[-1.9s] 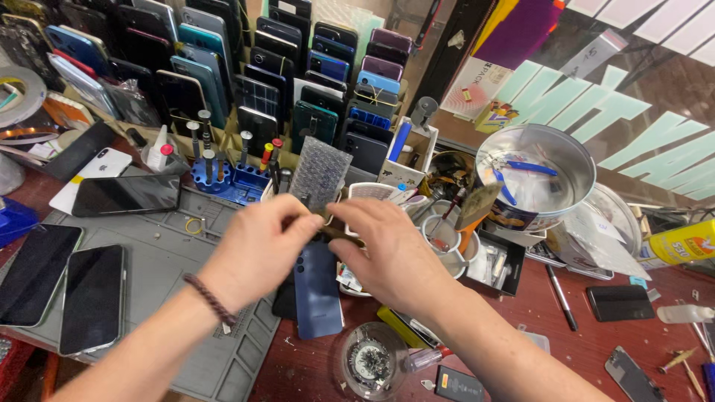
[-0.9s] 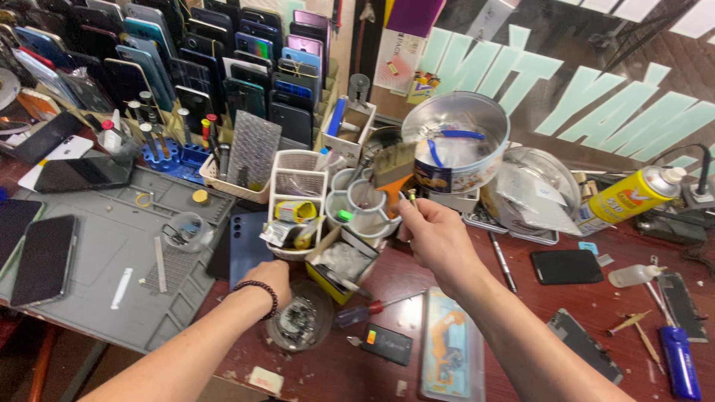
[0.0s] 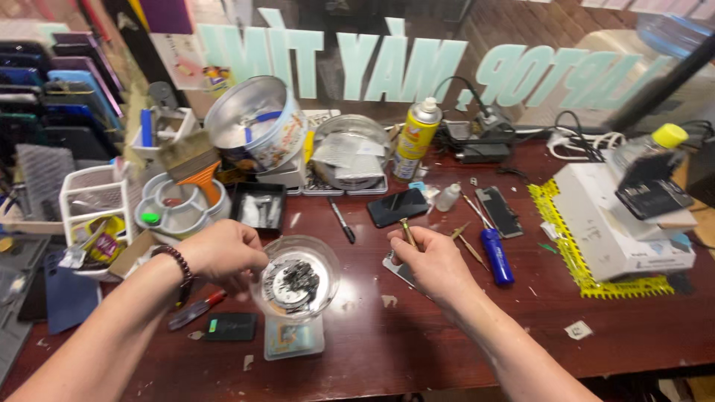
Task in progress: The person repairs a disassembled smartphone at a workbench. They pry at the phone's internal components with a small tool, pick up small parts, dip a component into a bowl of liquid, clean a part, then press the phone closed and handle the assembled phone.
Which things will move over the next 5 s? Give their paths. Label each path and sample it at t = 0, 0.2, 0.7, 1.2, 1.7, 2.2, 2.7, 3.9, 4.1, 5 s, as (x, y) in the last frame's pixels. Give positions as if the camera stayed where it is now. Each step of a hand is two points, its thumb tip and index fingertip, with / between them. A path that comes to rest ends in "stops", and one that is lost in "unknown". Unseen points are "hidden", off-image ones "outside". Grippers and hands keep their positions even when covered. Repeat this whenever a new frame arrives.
brass precision screwdriver: (409, 234) (459, 237) (707, 235) outside (694, 166) (672, 181) (664, 184) (675, 188) (673, 187) (663, 186)
clear glass bowl of small screws: (295, 279) (386, 262) (592, 277) (562, 279) outside stops
opened smartphone with raised screen: (650, 190) (650, 190) (650, 190) (650, 190) (650, 190) (643, 203) (636, 206) (616, 212) (615, 212) (602, 213)
left hand: (263, 267)/(256, 265) (338, 249)/(334, 244) (488, 261)/(486, 256) (471, 277)/(464, 270) (558, 215)/(530, 195) (601, 215)/(588, 210) (597, 220)/(588, 211) (597, 216)/(585, 213) (598, 217)/(587, 213) (591, 214)/(577, 213)
right hand: (394, 242)/(388, 245) (444, 241)/(437, 240) (697, 234)/(687, 223) outside (691, 166)/(697, 143) (668, 185)/(669, 160) (661, 188)/(660, 164) (663, 192)/(668, 175) (648, 193)/(658, 186) (659, 191)/(650, 183)

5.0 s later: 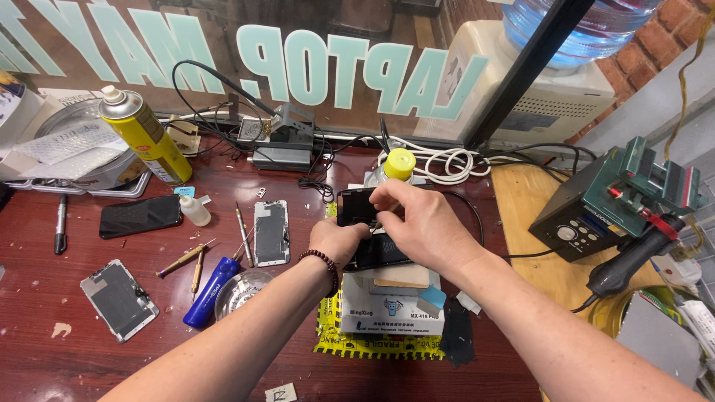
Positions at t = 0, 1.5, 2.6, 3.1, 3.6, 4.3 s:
brass precision screwdriver: (391, 209) (432, 228) (474, 237) (475, 227) (462, 216) (460, 218)
opened smartphone with raised screen: (368, 232) (385, 229) stops
left hand: (368, 231)/(363, 227) (379, 251)/(374, 244) (400, 277)/(396, 276) (394, 279)/(390, 271) (344, 233)/(309, 209) (373, 232)/(348, 213)
right hand: (383, 215)/(378, 203) (439, 215)/(437, 208) (479, 224)/(482, 209) (480, 218)/(486, 200) (459, 211)/(462, 189) (460, 214)/(461, 192)

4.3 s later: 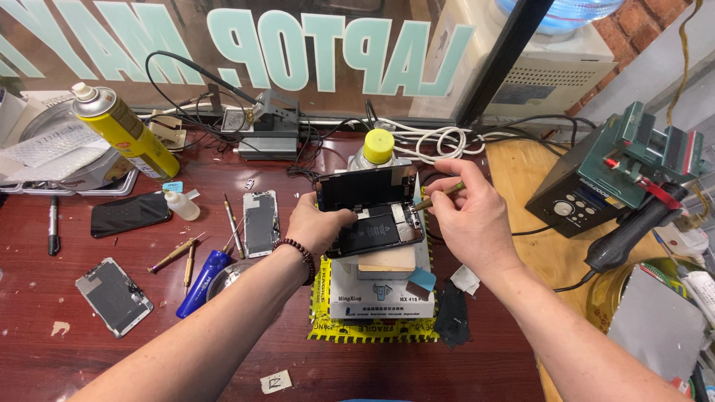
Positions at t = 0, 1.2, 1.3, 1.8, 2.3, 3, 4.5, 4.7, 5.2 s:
brass precision screwdriver: (438, 197) hidden hidden hidden hidden hidden (436, 187) (440, 184) (405, 190)
right hand: (437, 192)/(438, 169) (405, 202)/(411, 180) (403, 196)/(407, 181) (406, 187)/(400, 171) (409, 193)/(406, 172) (411, 192)/(409, 176) (432, 190)/(430, 167) (433, 183)/(437, 162) (398, 191)/(401, 170)

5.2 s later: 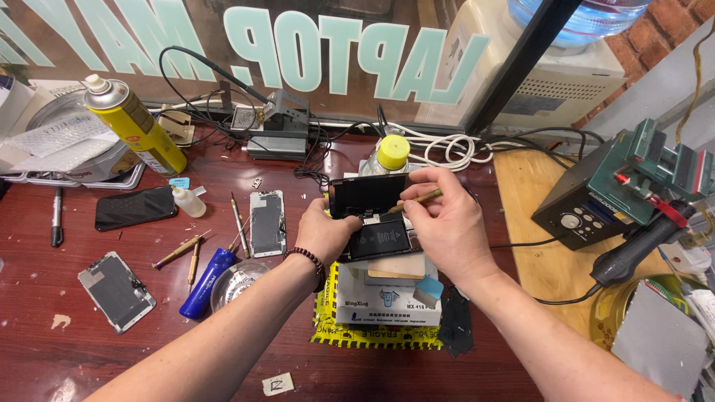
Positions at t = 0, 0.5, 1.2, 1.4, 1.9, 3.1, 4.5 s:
brass precision screwdriver: (416, 200) (399, 205) (399, 204) (398, 204) hidden hidden (435, 241)
left hand: (357, 221)/(338, 206) (353, 221)/(345, 206) (353, 220)/(341, 205) (353, 220)/(341, 205) (345, 220)/(339, 202) (340, 222)/(339, 203) (345, 237)/(349, 234)
right hand: (408, 201)/(413, 180) (391, 206)/(391, 186) (389, 205)/(391, 183) (389, 205)/(391, 184) (372, 209)/(377, 194) (368, 209)/(379, 193) (428, 241)/(430, 219)

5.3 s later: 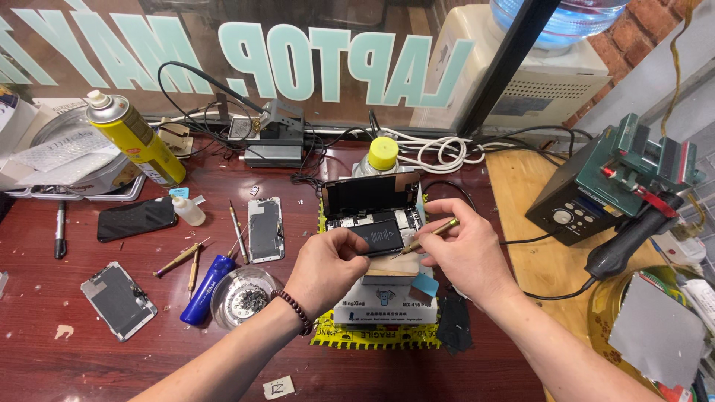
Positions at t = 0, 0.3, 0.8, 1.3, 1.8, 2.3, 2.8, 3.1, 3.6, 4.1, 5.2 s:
brass precision screwdriver: (430, 234) (425, 227) (417, 219) (420, 215) (422, 213) (421, 213) (433, 208) (431, 207) (430, 206) (423, 199) hidden
left hand: (364, 261)/(365, 252) (381, 261)/(375, 253) (380, 250)/(373, 250) (381, 245)/(376, 247) (382, 240)/(378, 241) (382, 239)/(378, 240) (307, 217)/(301, 202) (318, 224)/(323, 212) (322, 224)/(332, 218) stops
right hand: (421, 234)/(423, 211) (421, 221)/(425, 198) (414, 214)/(416, 189) (417, 209)/(420, 184) (418, 206)/(420, 182) (416, 207)/(419, 182) (430, 209)/(431, 183) (429, 209)/(430, 185) (428, 208)/(429, 184) (412, 204)/(422, 186) (409, 201)/(425, 192)

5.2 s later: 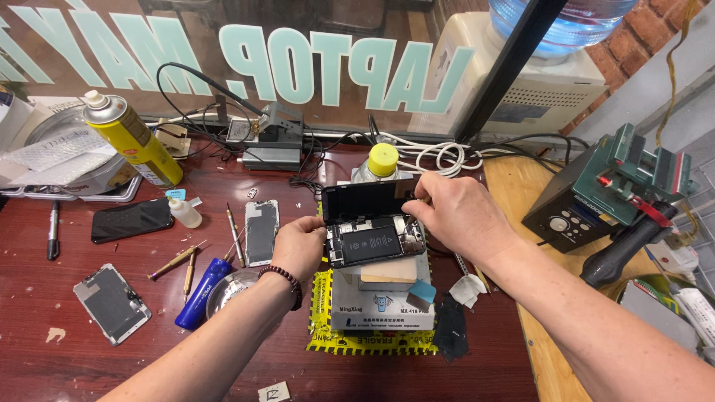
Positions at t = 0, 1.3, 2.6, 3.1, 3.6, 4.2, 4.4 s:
brass precision screwdriver: hidden hidden (446, 212) (429, 213) (426, 223) stops
left hand: (324, 228)/(334, 226) (325, 229)/(334, 226) (333, 228)/(334, 227) (369, 228)/(382, 235) (370, 232)/(376, 239) (367, 236)/(376, 246) (366, 237)/(375, 248)
right hand: (411, 209)/(426, 200) (408, 211)/(415, 174) (446, 203)/(453, 192) (436, 202)/(435, 196) (428, 212)/(430, 204) stops

